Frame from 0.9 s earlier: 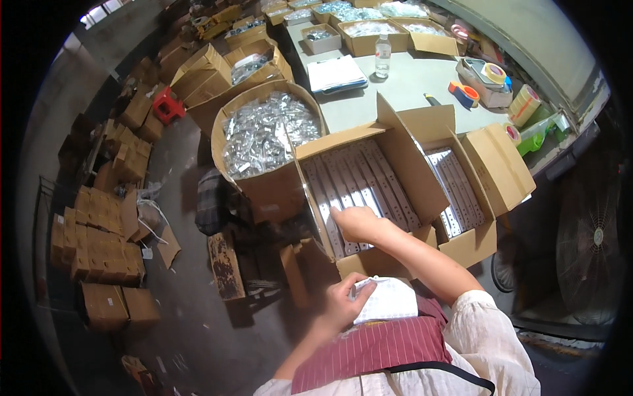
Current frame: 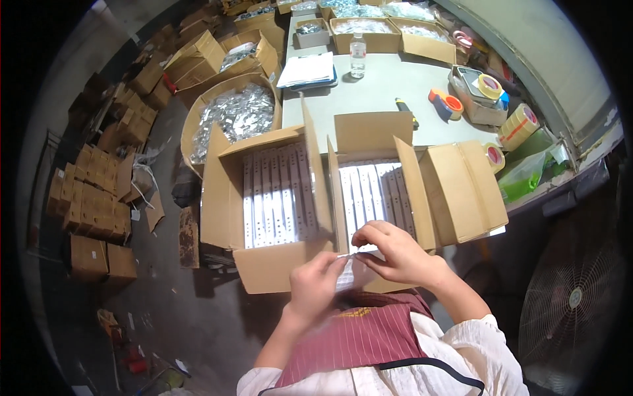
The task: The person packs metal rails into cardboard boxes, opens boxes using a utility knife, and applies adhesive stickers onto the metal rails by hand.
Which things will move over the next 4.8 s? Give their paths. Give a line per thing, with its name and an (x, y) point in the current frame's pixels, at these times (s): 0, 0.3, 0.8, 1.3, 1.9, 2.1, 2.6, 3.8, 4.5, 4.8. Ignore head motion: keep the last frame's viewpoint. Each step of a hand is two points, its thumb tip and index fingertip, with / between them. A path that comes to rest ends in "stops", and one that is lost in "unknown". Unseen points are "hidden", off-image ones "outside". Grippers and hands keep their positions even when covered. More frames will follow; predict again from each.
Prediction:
white sticker sheet: (352, 273) (369, 277) (368, 279) (368, 279) (383, 278) (384, 277) (385, 272) (384, 265) stops
left hand: (343, 261)/(340, 258) (362, 266)/(358, 266) (349, 262)/(347, 261) (346, 271)/(347, 268) (365, 273)/(364, 271) (366, 273)/(364, 271) (366, 263)/(364, 260) (362, 254)/(360, 255) stops
right hand: (367, 257)/(361, 243) (383, 261)/(381, 254) (418, 242)/(416, 236) (417, 202)/(417, 202) (356, 223)/(355, 219) (359, 211)/(365, 205) (366, 217)/(363, 211) (387, 217)/(386, 213) (385, 211)/(385, 207) (382, 216)/(382, 211)

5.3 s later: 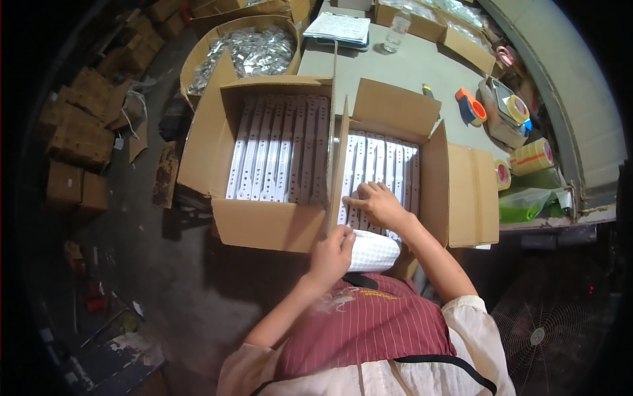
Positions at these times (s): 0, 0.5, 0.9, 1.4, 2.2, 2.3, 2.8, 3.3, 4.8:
left hand: (352, 234)/(348, 236) (351, 232)/(348, 232) (347, 233)/(347, 228) (362, 234)/(354, 229) stops
right hand: (369, 208)/(346, 200) (370, 209)/(345, 195) (377, 217)/(370, 211) (388, 241)/(391, 232) (393, 229)/(391, 220) (395, 230)/(394, 221) (399, 220)/(398, 215) (392, 200)/(393, 196) (383, 228)/(382, 222)

